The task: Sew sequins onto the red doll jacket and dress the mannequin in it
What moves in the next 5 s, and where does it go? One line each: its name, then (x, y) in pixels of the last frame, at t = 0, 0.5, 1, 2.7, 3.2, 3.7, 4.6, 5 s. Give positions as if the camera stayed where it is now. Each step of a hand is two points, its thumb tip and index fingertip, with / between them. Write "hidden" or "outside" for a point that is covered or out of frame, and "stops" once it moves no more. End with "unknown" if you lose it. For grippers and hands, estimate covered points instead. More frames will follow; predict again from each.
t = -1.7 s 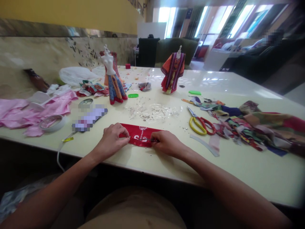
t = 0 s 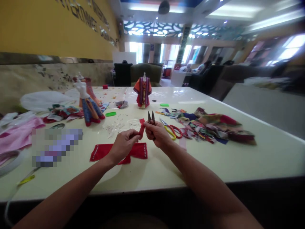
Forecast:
dark thread snips: (152, 122) (192, 106) (208, 122) (204, 124) (211, 124) (218, 127) (209, 123) (162, 132)
narrow red fabric strip: (142, 128) (182, 112) (198, 129) (188, 134) stops
wide orange-red fabric strip: hidden hidden hidden hidden hidden hidden (197, 124) (152, 139)
left hand: (141, 136)/(141, 139) (167, 133)/(169, 134) (179, 132)/(177, 135) (188, 132)/(189, 130) (183, 126)/(185, 126) (199, 130)/(197, 131) (193, 118)/(193, 118) (141, 132)/(140, 133)
right hand: (144, 123)/(148, 125) (184, 106)/(186, 110) (200, 122)/(201, 126) (200, 127)/(201, 127) (206, 126)/(206, 128) (214, 126)/(214, 128) (201, 123)/(198, 125) (153, 138)/(156, 140)

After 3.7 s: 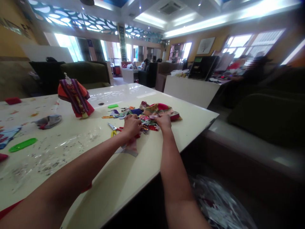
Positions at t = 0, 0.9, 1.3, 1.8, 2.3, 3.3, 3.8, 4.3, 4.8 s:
dark thread snips: (156, 116) (145, 118) (110, 140) (105, 142) (162, 112) (80, 181) (88, 186) (89, 185) (95, 173)
wide orange-red fabric strip: hidden (136, 122) (100, 154) (89, 156) (149, 120) (72, 206) (78, 204) (78, 205) (81, 203)
pinkish-beige fabric scrap: hidden hidden (73, 169) (48, 198) (127, 139) (128, 145) stops
left hand: (143, 125)/(142, 126) (129, 119)/(129, 119) (56, 167)/(55, 170) (32, 184)/(28, 186) (125, 126)/(126, 128) outside outside outside outside
right hand: (154, 117)/(154, 118) (136, 122)/(138, 123) (76, 168)/(88, 164) (47, 184)/(70, 175) (145, 121)/(154, 120) outside (57, 220)/(58, 226) (56, 219)/(59, 222) (66, 200)/(69, 199)

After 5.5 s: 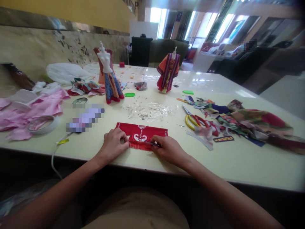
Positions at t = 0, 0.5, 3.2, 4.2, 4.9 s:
dark thread snips: (154, 144) (154, 145) (191, 148) stops
narrow red fabric strip: hidden hidden hidden (233, 121) (208, 107)

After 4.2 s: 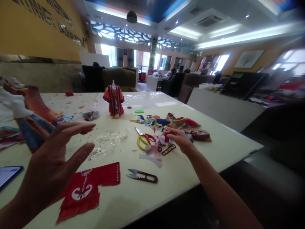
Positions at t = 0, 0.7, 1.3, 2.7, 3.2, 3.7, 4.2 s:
narrow red fabric strip: (166, 137) (142, 134) (144, 131) (159, 149) stops
pale pink patterned fabric strip: hidden hidden hidden (168, 119) (178, 118) (181, 126) (176, 138)
left hand: (90, 145)/(91, 127) (144, 132)/(138, 135) (140, 126)/(140, 124) (159, 141)/(159, 140) (158, 136)/(159, 136) (157, 130)/(157, 128) (144, 122)/(144, 120)
right hand: (166, 136)/(166, 138) (148, 135)/(147, 135) (150, 135)/(147, 133) (180, 113)/(180, 114) (193, 111)/(190, 111) (189, 114)/(186, 115) (170, 134)/(171, 137)

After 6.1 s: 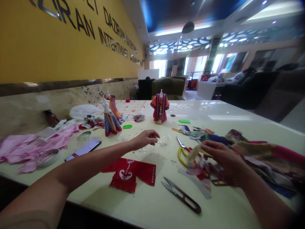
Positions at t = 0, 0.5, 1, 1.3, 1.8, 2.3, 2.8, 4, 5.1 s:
red doll jacket: (128, 171) (128, 171) (128, 171) (130, 170) (129, 168) (128, 169) (130, 166) (126, 165) (131, 156)
wide orange-red fabric strip: (122, 186) (122, 186) (122, 186) (122, 186) (122, 186) (122, 186) (115, 184) (221, 199) (221, 199)
left hand: (158, 141)/(159, 139) (103, 131)/(103, 134) (111, 153)/(112, 151) (110, 161)/(109, 160) (108, 156)/(109, 153) (108, 162)/(109, 160) (108, 160)/(109, 160) (107, 153)/(108, 151) (118, 155)/(117, 158)

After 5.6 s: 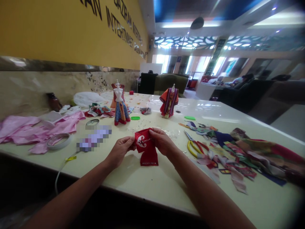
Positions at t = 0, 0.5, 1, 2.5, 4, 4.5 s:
red doll jacket: (146, 145) (147, 146) (147, 146) (140, 147) stops
left hand: (136, 138)/(138, 143) (137, 140)/(140, 142) (138, 142)/(141, 140) (145, 136)/(144, 137) (136, 135)/(138, 135) (138, 136)/(139, 135)
right hand: (148, 131)/(148, 133) (149, 131)/(148, 132) (148, 130)/(148, 132) (147, 133)/(144, 132) (141, 139)/(140, 139) (141, 141)/(142, 142)

